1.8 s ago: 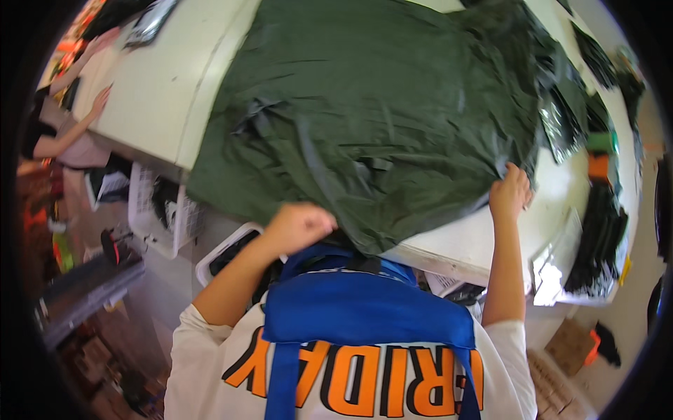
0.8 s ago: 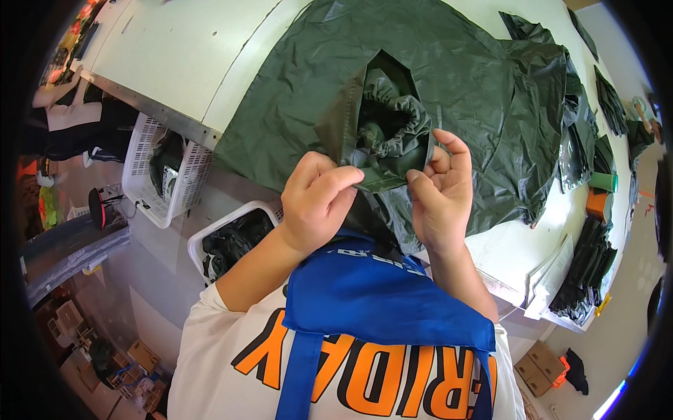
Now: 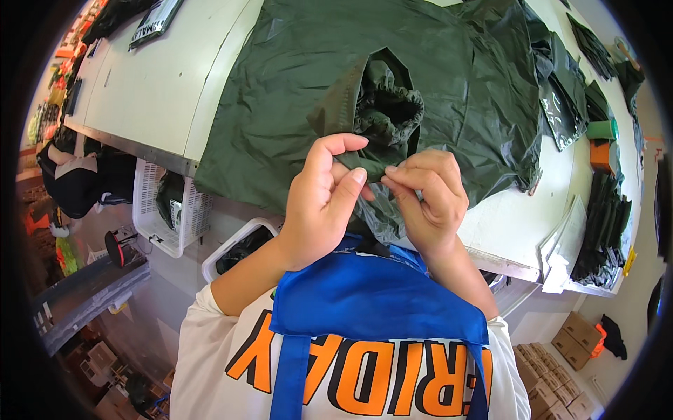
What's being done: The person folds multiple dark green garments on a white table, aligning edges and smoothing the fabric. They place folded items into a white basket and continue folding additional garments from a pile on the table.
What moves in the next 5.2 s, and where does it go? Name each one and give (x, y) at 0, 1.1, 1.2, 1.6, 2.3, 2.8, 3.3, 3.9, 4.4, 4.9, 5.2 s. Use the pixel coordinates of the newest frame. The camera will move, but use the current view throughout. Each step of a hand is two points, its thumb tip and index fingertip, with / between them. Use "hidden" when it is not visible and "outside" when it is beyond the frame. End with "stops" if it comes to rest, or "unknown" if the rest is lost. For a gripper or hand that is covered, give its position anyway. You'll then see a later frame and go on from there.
dark green rain jacket: (379, 105) (418, 112) (414, 112) (388, 113) (371, 108) (363, 113) (354, 123) (355, 129) (357, 133) (363, 110) (376, 105)
small thread snips: (534, 183) (468, 176) (454, 175) (440, 173) (523, 243) stops
left hand: (362, 173)/(361, 143) (403, 166)/(393, 125) (404, 168)/(390, 126) (349, 174)/(344, 128) (231, 136)/(233, 137) (253, 127)/(244, 133) (217, 153)/(222, 140) (221, 196)/(206, 182) (224, 204)/(219, 187) (228, 109)/(235, 120) (305, 137)/(312, 110)
right hand: (388, 179)/(394, 172) (501, 175)/(495, 144) (442, 192)/(451, 151) (435, 184)/(446, 166) (381, 199)/(399, 162) (384, 217)/(398, 178) (378, 243)/(374, 208) (415, 266)/(405, 235) (430, 251)/(417, 239) (466, 122)/(475, 117) (459, 123)/(468, 118)

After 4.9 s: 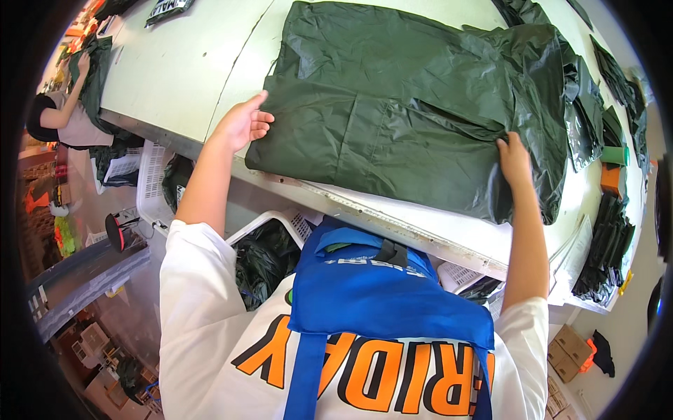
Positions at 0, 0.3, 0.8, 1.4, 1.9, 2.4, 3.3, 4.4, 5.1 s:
dark green rain jacket: (410, 115) (422, 113) (442, 128) (429, 138) (443, 133) (444, 118) (453, 145) (415, 123) (429, 126)
left hand: (263, 96)/(268, 109) (348, 137)/(359, 109) (334, 141)/(342, 114) (322, 52)/(311, 34) (503, 123)/(510, 101) (479, 130)/(484, 113) (493, 85)/(481, 78) (342, 53)/(325, 51) (441, 120)/(431, 81)
right hand: (502, 140)/(509, 135) (494, 139)/(502, 135) (533, 206)/(535, 218) (487, 185)/(492, 164) (551, 52)/(548, 56) (477, 135)/(464, 97) (541, 189)/(539, 181) (394, 82)/(402, 73) (463, 136)/(455, 96)

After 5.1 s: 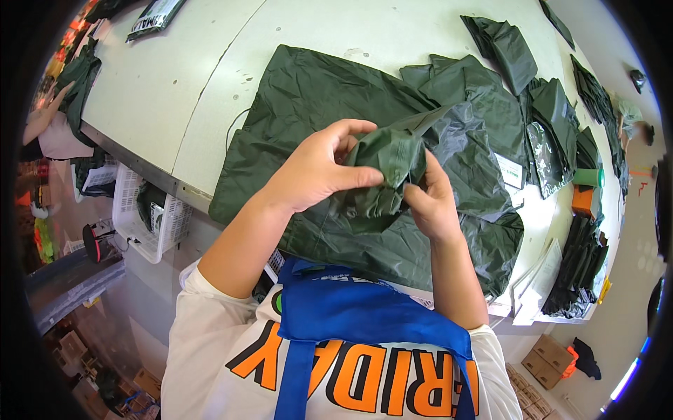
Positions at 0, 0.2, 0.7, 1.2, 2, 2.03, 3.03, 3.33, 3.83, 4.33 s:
dark green rain jacket: (368, 178) (375, 183) (378, 186) (385, 170) (388, 177) (389, 177) (407, 183) (412, 185) (419, 194) (422, 203)
left hand: (377, 175)/(374, 129) (376, 182)/(397, 154) (283, 112)/(285, 98) (370, 118)/(377, 93) (399, 139)/(389, 153) (399, 138)/(390, 154) (421, 157)/(414, 170) (429, 163)/(419, 170) (440, 173)/(427, 180) (444, 184)/(432, 186)
right hand: (403, 187)/(399, 144) (394, 184)/(415, 172) (400, 163)/(415, 141) (419, 134)/(416, 121) (435, 163)/(437, 142) (435, 165)/(437, 146) (446, 184)/(456, 176) (449, 191)/(459, 187) (450, 207)/(471, 194) (441, 215)/(454, 209)

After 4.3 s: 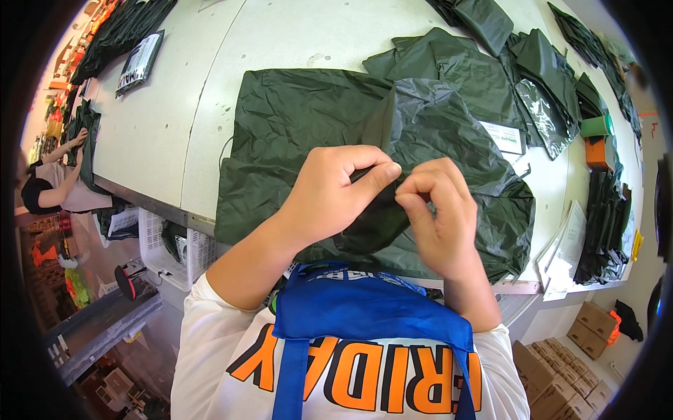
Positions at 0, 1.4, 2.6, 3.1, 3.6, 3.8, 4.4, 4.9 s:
dark green rain jacket: (373, 194) (399, 225) (386, 224) (386, 219) (378, 187) (365, 173) (356, 165) (356, 157)
small thread snips: hidden hidden (429, 221) (454, 220) (509, 164) (515, 156) (514, 161) (514, 165)
left hand: (393, 169)/(387, 174) (405, 205)/(405, 191) (405, 199)/(400, 189) (398, 199)/(394, 189) (249, 108)/(261, 100) (241, 108)/(242, 97) (251, 116)/(253, 110) (276, 80)/(272, 87)
right hand: (398, 202)/(407, 194) (483, 218)/(490, 187) (436, 226)/(439, 190) (439, 230)/(449, 194) (482, 149)/(484, 145) (514, 160)/(521, 157) (445, 113)/(448, 112) (450, 99)/(457, 105)

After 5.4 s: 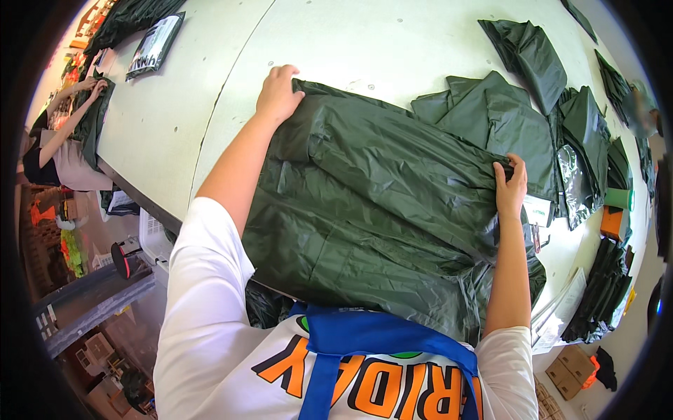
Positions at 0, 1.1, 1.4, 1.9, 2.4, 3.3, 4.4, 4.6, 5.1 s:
dark green rain jacket: (384, 210) (387, 284) (397, 286) (402, 288) (387, 281) (404, 283) (432, 285) (432, 281) (425, 279)
small folded dark green garment: (539, 66) (539, 66) (539, 66) (539, 66) (539, 66) (539, 66) (539, 66) (539, 66) (542, 41)
left hand: (301, 89)/(298, 81) (300, 280)/(295, 248) (301, 269)/(298, 243) (302, 266)/(300, 239) (283, 256)/(279, 231) (422, 333)/(438, 287) (383, 285)/(377, 254) (384, 288)/(377, 257) (382, 302)/(376, 276)
right hand: (498, 163)/(510, 155) (432, 327)/(434, 318) (530, 283)/(526, 270) (505, 306)/(523, 288) (419, 303)/(443, 283) (460, 283)/(437, 256) (558, 158)/(557, 152) (549, 131)/(553, 125) (549, 61)/(550, 59)

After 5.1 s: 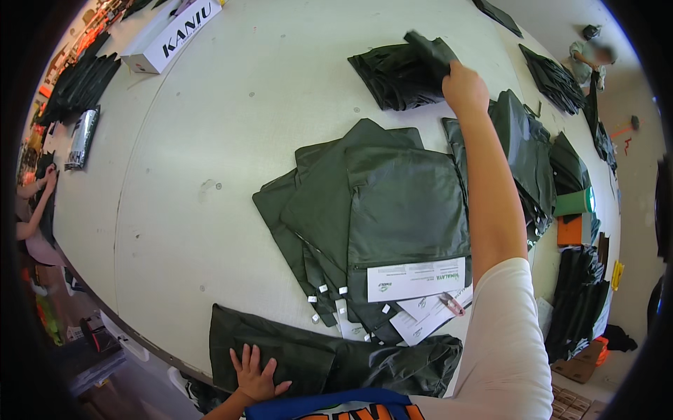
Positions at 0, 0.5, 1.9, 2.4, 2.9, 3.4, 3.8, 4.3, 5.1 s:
dark green rain jacket: (331, 359) (322, 362) (365, 414) (368, 376) (338, 400) (334, 394) (324, 406) (311, 392) (305, 365)
small folded dark green garment: (433, 57) (421, 65) outside outside hidden hidden hidden hidden hidden
left hand: (290, 383)/(273, 361) (292, 386)/(279, 364) (284, 385)/(282, 371) (310, 399)/(344, 391) (387, 369)/(387, 336) (256, 384)/(264, 371) (272, 397)/(274, 393) (274, 414)/(295, 417) (266, 350)/(255, 331)
right hand: (444, 78)/(446, 77) (386, 78)/(403, 64) (334, 362)/(358, 348) (447, 376)/(445, 364) outside/(370, 412) outside outside/(301, 414) outside/(384, 404) (341, 377)/(365, 366)

